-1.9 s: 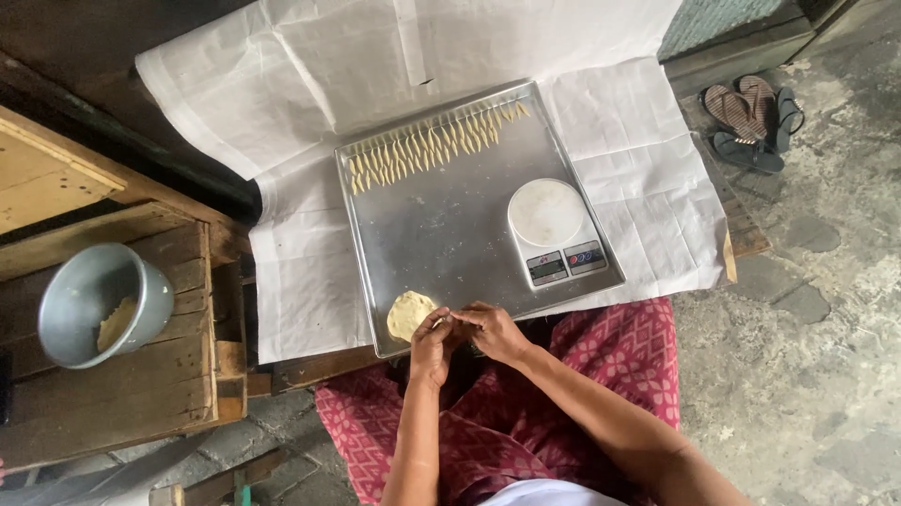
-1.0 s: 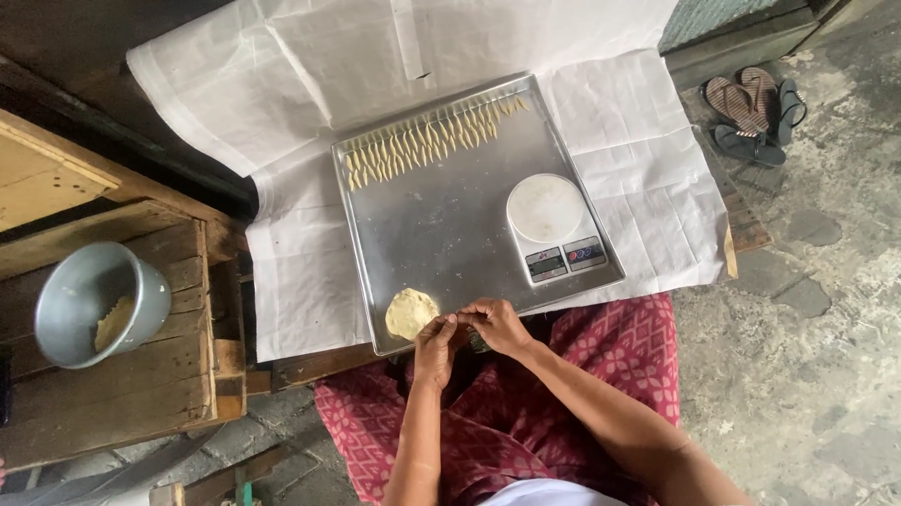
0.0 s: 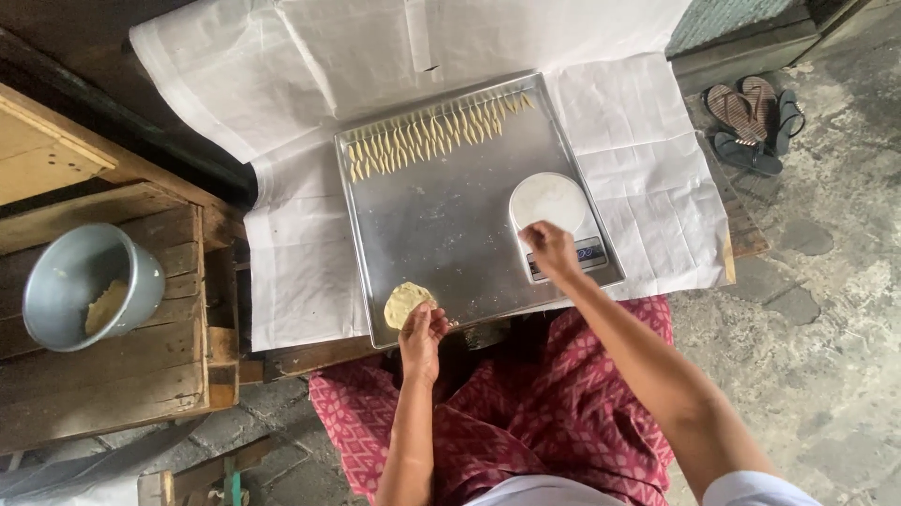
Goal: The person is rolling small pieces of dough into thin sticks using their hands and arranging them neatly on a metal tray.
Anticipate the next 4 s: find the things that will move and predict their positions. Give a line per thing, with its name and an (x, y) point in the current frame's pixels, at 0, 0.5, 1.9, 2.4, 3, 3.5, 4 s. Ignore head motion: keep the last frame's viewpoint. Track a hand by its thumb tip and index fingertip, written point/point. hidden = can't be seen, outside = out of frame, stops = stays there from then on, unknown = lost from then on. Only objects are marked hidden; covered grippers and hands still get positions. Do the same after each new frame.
small dough piece: (522, 235) (542, 207) hidden (528, 208) (538, 214) stops
left hand: (425, 305)/(431, 302) (410, 306)/(412, 304) (432, 312)/(431, 306) (433, 312)/(432, 307) (437, 303)/(437, 298) (447, 311)/(447, 306) (446, 311)/(446, 306)
right hand: (522, 235)/(520, 233) (541, 207)/(544, 198) (462, 242)/(460, 233) (524, 210)/(523, 203) (518, 283)/(517, 276) (515, 293)/(512, 290) (542, 214)/(540, 210)

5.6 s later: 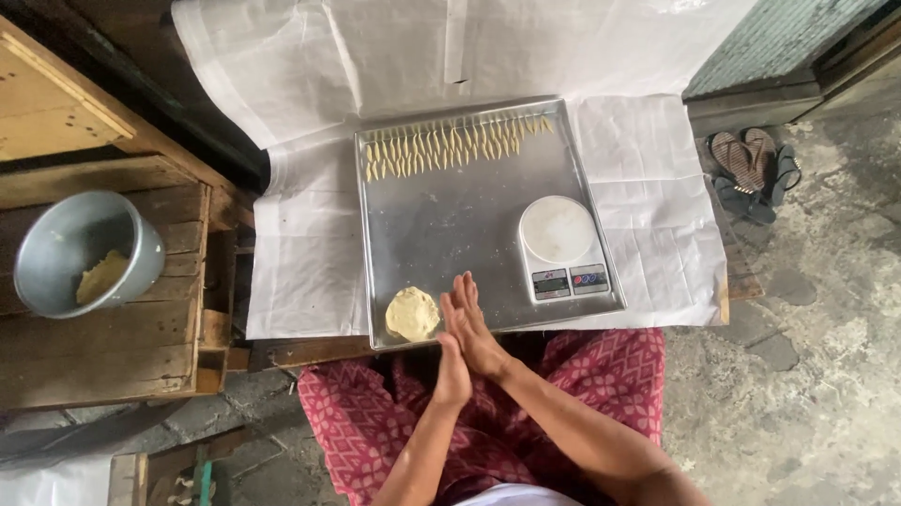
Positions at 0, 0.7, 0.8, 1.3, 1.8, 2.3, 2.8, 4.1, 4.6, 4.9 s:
small dough piece: hidden hidden hidden hidden hidden hidden hidden (435, 336) (455, 332) (476, 306)
left hand: (436, 336)/(450, 295) (414, 335)/(424, 289) (414, 336)/(425, 289) (416, 344)/(412, 289) (414, 347)/(412, 298) (430, 337)/(424, 295) (408, 340)/(408, 291) (378, 308)/(437, 262) (410, 301)/(454, 266) (428, 296)/(447, 276)
right hand: (455, 323)/(456, 283) (452, 356)/(464, 293) (459, 367)/(464, 299) (467, 407)/(460, 332) (469, 342)/(456, 298) (461, 387)/(454, 330) (457, 383)/(452, 320) (489, 338)/(476, 286) (472, 346)/(465, 341) (486, 322)/(482, 316)

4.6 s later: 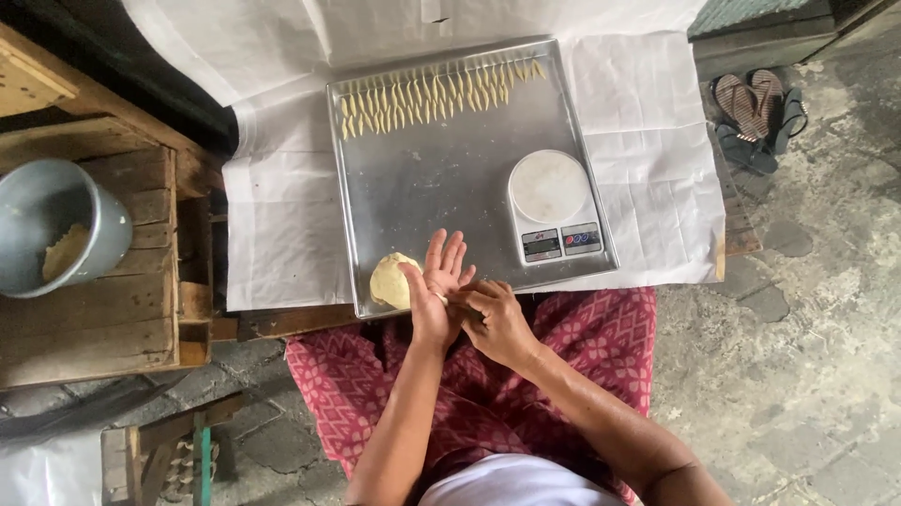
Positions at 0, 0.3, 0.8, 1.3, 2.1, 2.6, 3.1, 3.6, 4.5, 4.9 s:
small dough piece: (442, 298) (464, 270) (531, 100) (520, 91) stops
small dough piece: hidden hidden hidden hidden hidden hidden hidden hidden (417, 262) (438, 257)
left hand: (393, 267)/(441, 228) (413, 261)/(434, 238) (463, 275)/(458, 283) (470, 273)/(461, 275) (464, 275)/(458, 283) (414, 272)/(425, 281) (403, 278)/(400, 276) (403, 275)/(398, 277) (408, 266)/(398, 276) (407, 266)/(395, 274)
right hand: (461, 312)/(453, 307) (476, 286)/(471, 280) (531, 110)/(531, 118) (528, 94)/(522, 99) (477, 228)/(473, 232) (432, 277)/(434, 262) (435, 277)/(422, 264) (412, 267)/(416, 271) (416, 270)/(421, 270) (438, 258)/(437, 256)

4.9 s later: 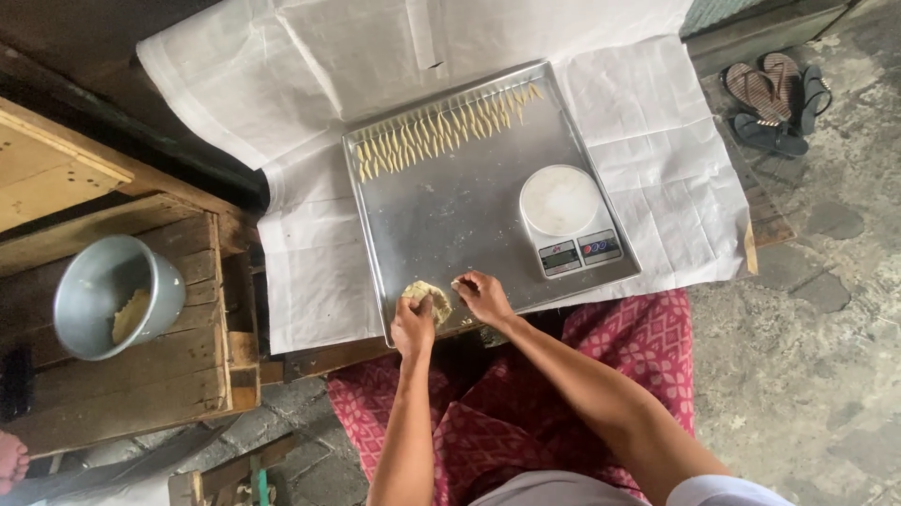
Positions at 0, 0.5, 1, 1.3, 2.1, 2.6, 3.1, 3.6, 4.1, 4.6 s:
small dough piece: (456, 285) (462, 275) (462, 286) (472, 302) (467, 322) (528, 256) (556, 204) (558, 210) stops
left hand: (428, 298)/(418, 307) (429, 298)/(418, 308) (451, 303)/(443, 293) (468, 304)/(467, 298) (472, 320)/(470, 302) (447, 315)/(446, 302) (434, 318)/(435, 309) (434, 320)/(433, 311) stops
right hand: (457, 286)/(456, 285) (466, 281)/(461, 273) (464, 287)/(458, 284) (471, 303)/(466, 298) (472, 329)/(471, 320) (525, 258)/(519, 253) (553, 204)/(551, 200) (565, 236)/(569, 228) (566, 258)/(571, 251) (561, 210)/(564, 206)

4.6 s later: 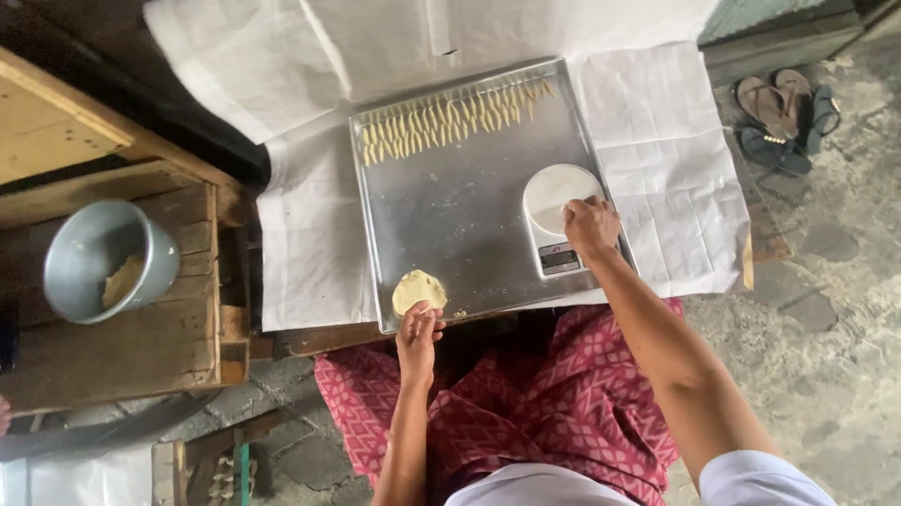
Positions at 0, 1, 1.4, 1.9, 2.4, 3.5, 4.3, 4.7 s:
small dough piece: (567, 212) (505, 296) (481, 304) hidden hidden hidden hidden hidden
left hand: (430, 310)/(428, 303) (504, 298)/(506, 290) (481, 306)/(480, 300) (474, 301)/(468, 271) (434, 277)/(438, 238) (408, 279)/(413, 248) (455, 294)/(426, 256) (439, 292)/(432, 251)
right hand: (566, 209)/(569, 205) (512, 308)/(505, 297) (494, 313)/(483, 293) (475, 251)/(483, 224) (462, 265)/(467, 224) (445, 305)/(445, 269) (462, 300)/(466, 262) (452, 302)/(448, 263)

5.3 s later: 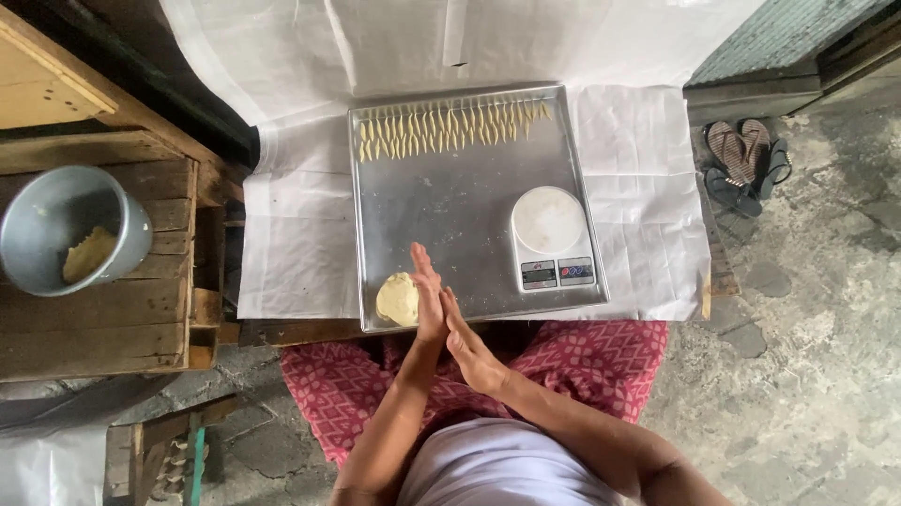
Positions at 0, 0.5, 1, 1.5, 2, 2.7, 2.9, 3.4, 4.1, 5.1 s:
small dough piece: hidden (442, 279) (463, 286) (466, 285) (540, 148) (532, 130) stops
left hand: (409, 278)/(412, 244) (383, 253)/(444, 221) (405, 256)/(454, 232) (457, 273)/(464, 269) (466, 304)/(457, 299) (463, 301)/(456, 295) (463, 300)/(456, 294) (448, 300)/(448, 301) (410, 290)/(404, 287) (408, 295)/(401, 290)
right hand: (449, 327)/(443, 286) (481, 293)/(472, 255) (464, 285)/(458, 280) (471, 290)/(467, 293) (541, 158)/(541, 158) (536, 136)/(531, 141) (537, 134)/(532, 138) (453, 262)/(449, 273) (417, 294)/(419, 296) (413, 295)/(422, 300)

